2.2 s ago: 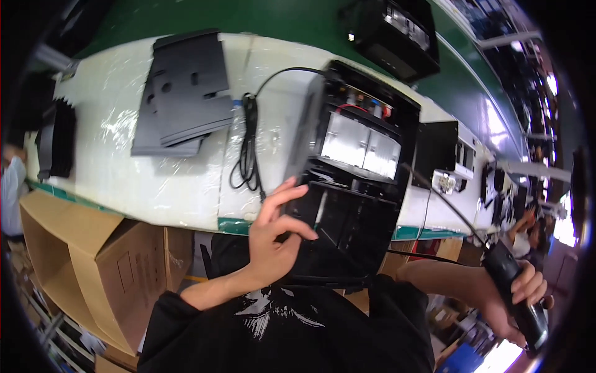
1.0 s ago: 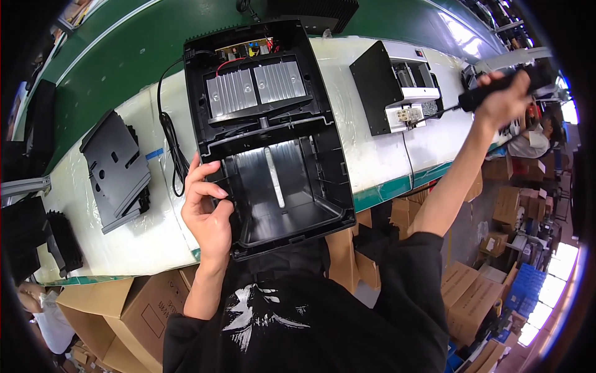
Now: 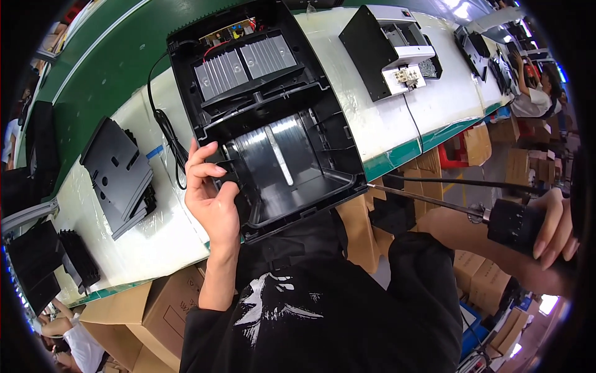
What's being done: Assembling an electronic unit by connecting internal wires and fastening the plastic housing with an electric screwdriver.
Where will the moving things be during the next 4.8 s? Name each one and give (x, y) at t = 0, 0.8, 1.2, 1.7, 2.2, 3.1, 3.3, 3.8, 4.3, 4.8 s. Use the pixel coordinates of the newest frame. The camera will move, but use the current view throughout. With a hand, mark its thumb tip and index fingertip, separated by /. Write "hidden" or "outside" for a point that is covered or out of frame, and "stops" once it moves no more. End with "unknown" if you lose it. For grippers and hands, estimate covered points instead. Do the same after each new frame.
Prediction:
black electric screwdriver: (526, 228) (475, 219) (468, 214) (444, 233) (472, 204) (508, 79) (492, 45) (502, 53) (510, 289) (455, 298)

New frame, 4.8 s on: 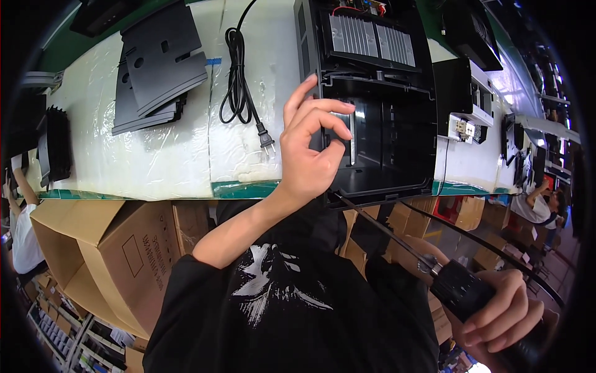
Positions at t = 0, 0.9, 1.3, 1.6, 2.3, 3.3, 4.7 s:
black plastic housing with heat sinks: (371, 96) (375, 91) (371, 90) (370, 89) (359, 80) (399, 78) hidden
black electric screwdriver: (484, 308) (449, 281) (441, 267) (425, 273) (390, 277) (485, 203) (456, 153)
left hand: (335, 136)/(341, 139) (335, 137)/(344, 140) (334, 138)/(343, 141) (336, 137)/(340, 141) (336, 141)/(339, 148) (288, 128)/(295, 111) outside
right hand: (494, 370)/(507, 354) outside/(525, 273) outside/(519, 280) outside/(499, 295) (445, 330)/(398, 297) (501, 194)/(498, 188) unknown

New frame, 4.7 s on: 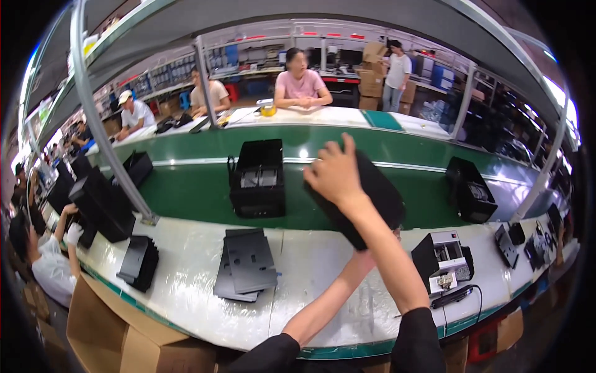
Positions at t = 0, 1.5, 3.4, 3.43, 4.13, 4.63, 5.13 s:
black plastic housing with heat sinks: (363, 198) (415, 169) stops
black plastic housing with heat sinks: (259, 179) (259, 179) (259, 179) (259, 179) (317, 181) (331, 214) (326, 274)
bundled black power cord: hidden (401, 234) (439, 197) stops
bundled black power cord: (231, 171) (231, 171) (231, 171) (231, 171) (231, 171) (292, 187) (281, 266)
left hand: (355, 229)/(373, 219) (331, 268)/(334, 268) (332, 277)/(338, 271) (332, 277)/(338, 271) (312, 200)/(318, 190) (321, 234)/(328, 222) (324, 338)/(333, 332)
right hand: (306, 170)/(318, 165) (387, 244)/(386, 241) (341, 273)/(342, 270) (341, 273)/(342, 270) (340, 269)/(341, 267) (359, 261)/(359, 259) (305, 229)/(300, 226)

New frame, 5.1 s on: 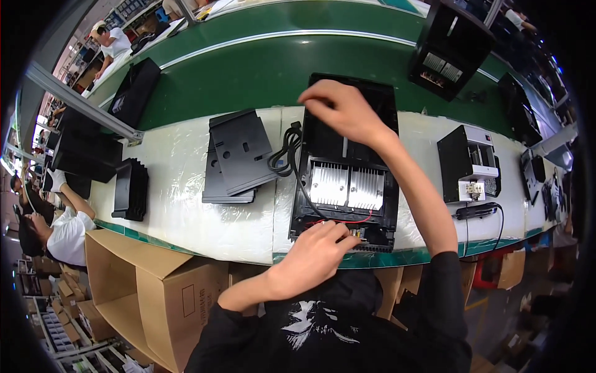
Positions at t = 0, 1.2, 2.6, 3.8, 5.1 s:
black plastic housing with heat sinks: (347, 163) (319, 169) (351, 171) (353, 173) (356, 175)
bundled black power cord: (286, 152) (353, 134) (409, 243) (400, 249) (409, 262)
left hand: (342, 250)/(353, 243) (328, 234)/(332, 228) (389, 247)/(393, 232) (388, 249)/(404, 219) (374, 239)/(378, 234)
right hand: (316, 101)/(309, 97) (357, 144)/(343, 105) (406, 289)/(394, 288) (399, 251)/(403, 270) (400, 242)/(413, 254)

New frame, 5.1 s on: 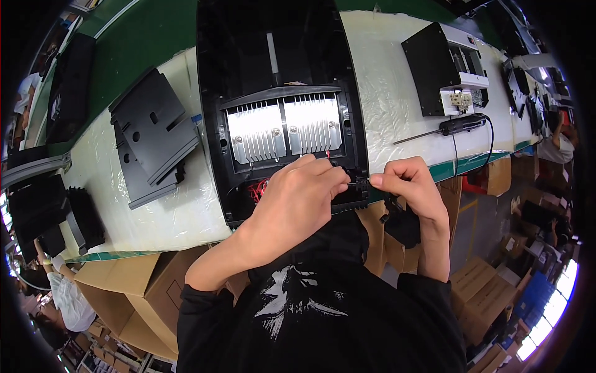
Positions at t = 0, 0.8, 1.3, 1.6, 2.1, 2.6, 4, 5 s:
black plastic divider plate: (155, 128) (155, 128) (155, 128) (155, 128) (143, 112) (338, 41) (261, 73) (259, 92)
left hand: (337, 187)/(341, 180) (333, 186)/(339, 183) (223, 174)/(206, 139) (243, 195)/(224, 154) (165, 146)/(163, 130) (254, 169)/(215, 136) (233, 130)/(215, 97) (235, 130)/(217, 98)
right hand: (374, 180)/(394, 193) (369, 179)/(370, 181) (362, 161)/(359, 139) (378, 174)/(375, 152) (390, 164)/(383, 145) (376, 89)/(371, 56) (344, 65)/(310, 35) (318, 78)/(281, 58)

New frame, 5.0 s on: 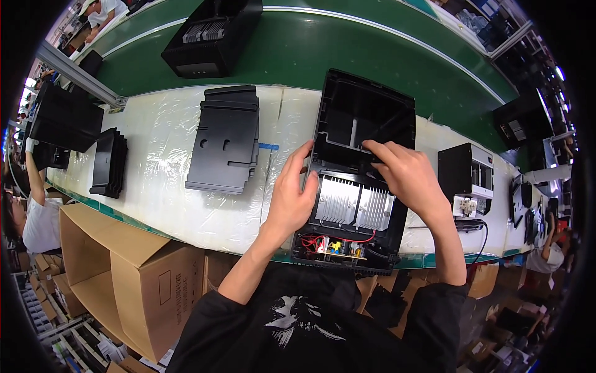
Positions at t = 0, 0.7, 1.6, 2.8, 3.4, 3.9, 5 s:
black electric screwdriver: (468, 225) (468, 225) (458, 222) (529, 261) (534, 175) (526, 292) (444, 316)
black plastic divider plate: (346, 157) (345, 156) (360, 164) stops
left hand: (313, 174)/(310, 143) (305, 170)/(302, 140) (300, 171)/(298, 140) (293, 205)/(291, 160) (299, 205)/(293, 161) (299, 210)/(303, 163) (300, 212)/(310, 194)
right hand: (386, 164)/(373, 142) (388, 168)/(377, 155) (468, 218)/(464, 230) (537, 272)/(546, 260) (541, 162)/(535, 162) unknown

